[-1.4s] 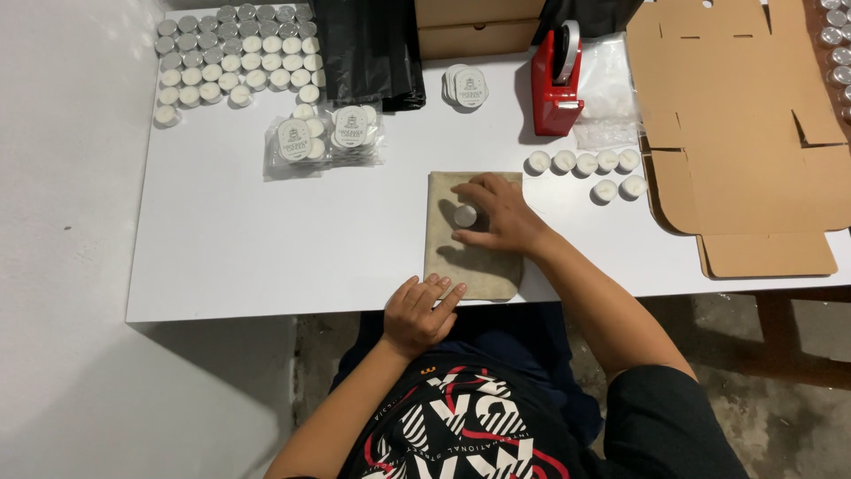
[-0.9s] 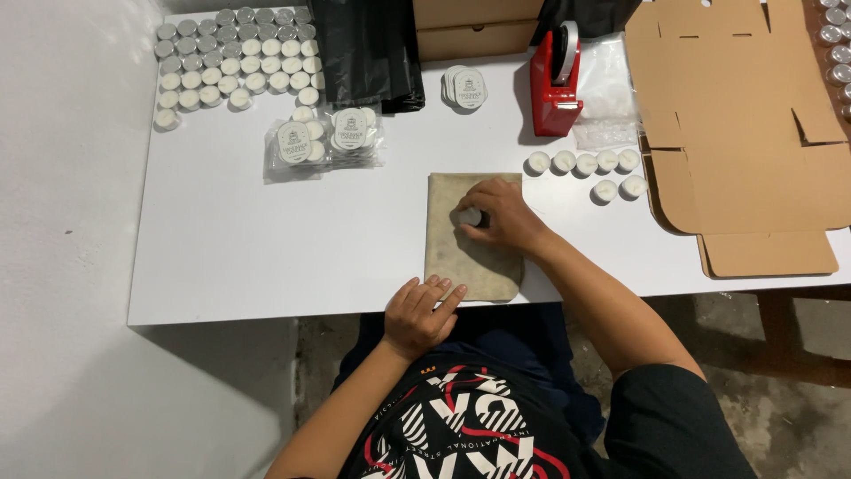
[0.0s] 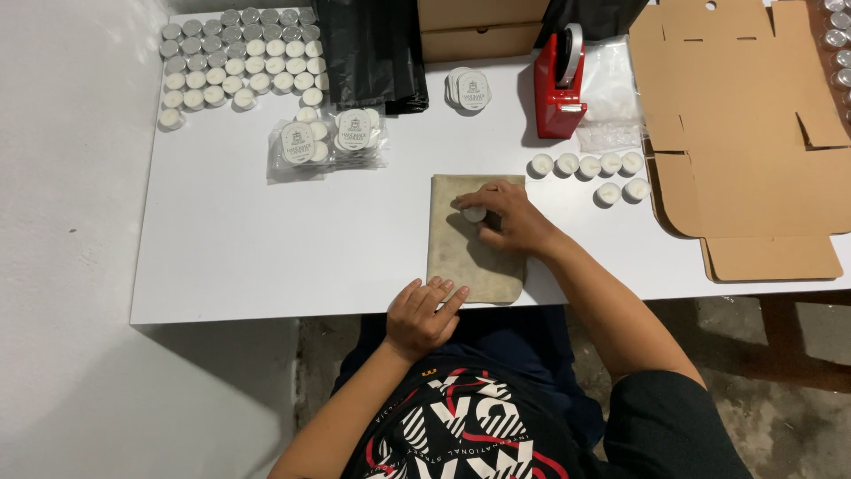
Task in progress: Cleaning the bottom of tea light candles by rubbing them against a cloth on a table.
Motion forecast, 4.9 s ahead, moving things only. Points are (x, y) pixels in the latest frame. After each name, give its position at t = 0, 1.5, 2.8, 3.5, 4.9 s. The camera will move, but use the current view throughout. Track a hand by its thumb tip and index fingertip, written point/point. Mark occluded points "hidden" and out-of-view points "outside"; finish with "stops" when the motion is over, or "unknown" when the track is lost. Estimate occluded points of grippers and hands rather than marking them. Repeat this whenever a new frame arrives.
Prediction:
white tea light candle: (475, 212) (601, 184) (586, 188) stops
white tea light candle: (214, 94) (214, 94) (214, 94) (214, 108) (400, 213)
white tea light candle: (195, 80) (195, 80) (195, 80) (194, 87) (384, 185)
left hand: (453, 305)/(468, 289) (457, 305)/(469, 292) (219, 117)/(172, 93) (239, 121)/(206, 95) (446, 295)/(434, 248)
right hand: (477, 230)/(461, 206) (570, 226)/(596, 194) (583, 226)/(614, 194) (584, 225)/(614, 192) (570, 219)/(595, 194)

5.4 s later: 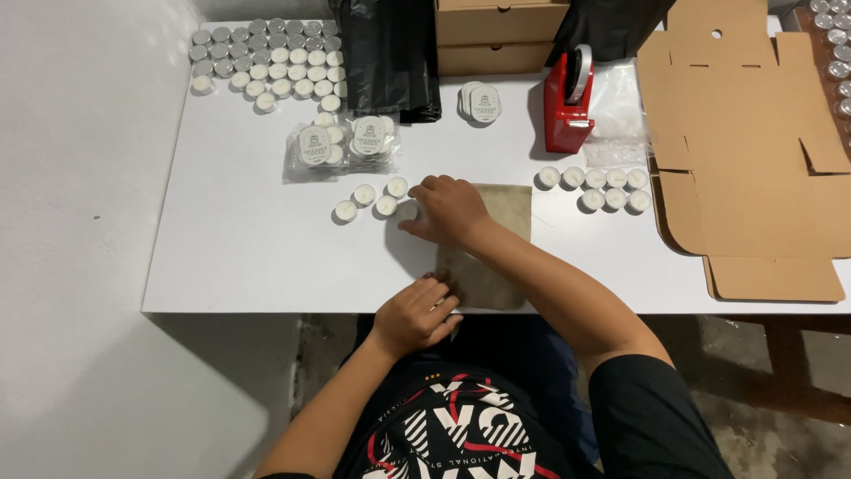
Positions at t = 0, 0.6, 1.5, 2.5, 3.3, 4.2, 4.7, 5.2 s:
white tea light candle: (408, 210) (462, 239) (461, 216) (463, 180) (460, 227) (468, 226) stops
right hand: (408, 227)/(414, 199) (465, 253)/(458, 227) (463, 234)/(457, 206) (466, 193)/(464, 170) (454, 249)/(446, 217) (459, 237)/(458, 219) (466, 241)/(455, 230) (463, 242)/(456, 211)

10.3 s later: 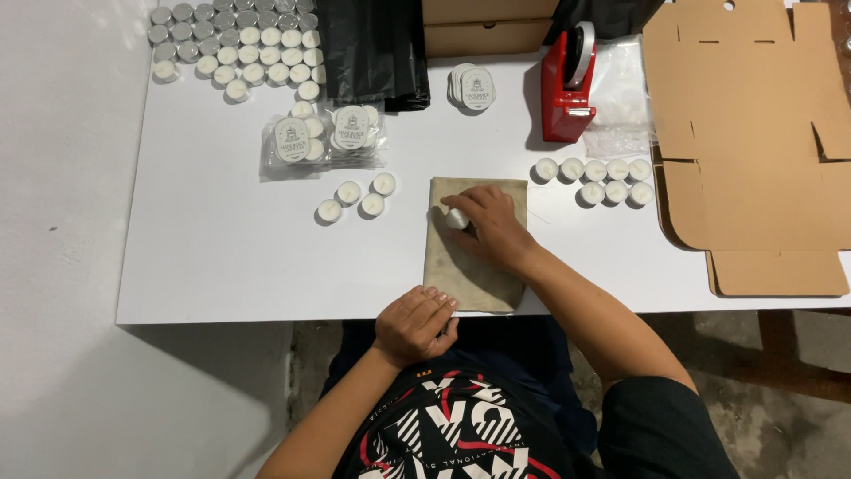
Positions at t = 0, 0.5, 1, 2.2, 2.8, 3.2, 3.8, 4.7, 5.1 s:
white tea light candle: (456, 218) (453, 223) (456, 214) (449, 230) (450, 230) (445, 242) (463, 199) (458, 187) (447, 199)
right hand: (454, 235)/(446, 205) (452, 237)/(444, 214) (453, 223)/(454, 198) (450, 248)/(445, 217) (446, 242)/(447, 220) (446, 255)/(441, 231) (462, 214)/(461, 188) (458, 202)/(456, 178) (446, 213)/(445, 188)

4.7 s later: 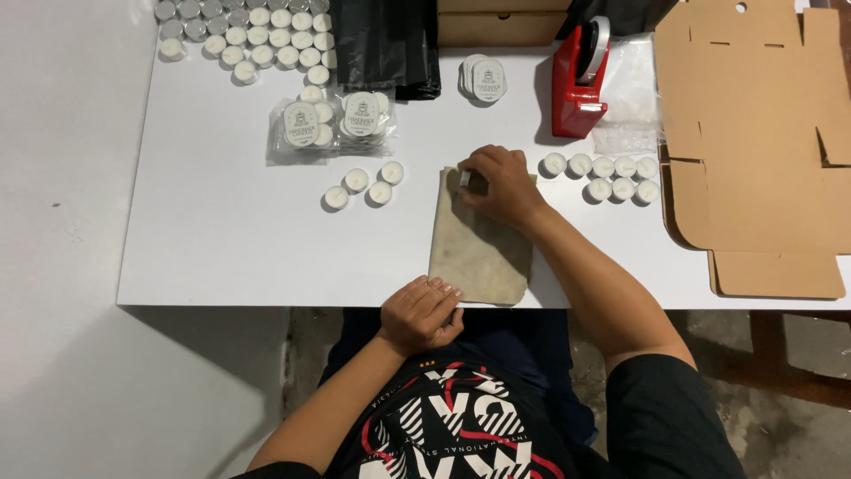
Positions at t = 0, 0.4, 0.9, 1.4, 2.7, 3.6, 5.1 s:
white tea light candle: (464, 178) (453, 190) (465, 170) (467, 190) (467, 190) (463, 198) (456, 215)
right hand: (463, 194)/(462, 169) (451, 204)/(451, 179) (466, 185)/(466, 161) (471, 194)/(464, 179) (469, 184)/(464, 179) (461, 214)/(463, 189) (454, 214)/(454, 202)

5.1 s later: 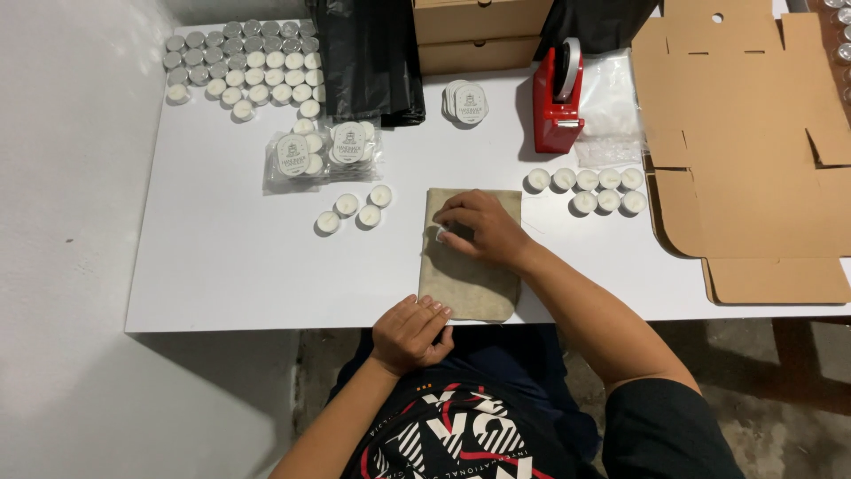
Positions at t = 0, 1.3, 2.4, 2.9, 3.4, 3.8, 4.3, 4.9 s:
white tea light candle: (443, 234) (445, 220) (448, 222) (437, 241) (449, 209) (447, 215) stops
right hand: (441, 234)/(441, 222) (446, 233)/(447, 208) (446, 236)/(446, 213) (434, 255)/(429, 231) (450, 219)/(451, 195) (447, 214)/(441, 206) (444, 217)/(441, 208) (450, 211)/(444, 208)

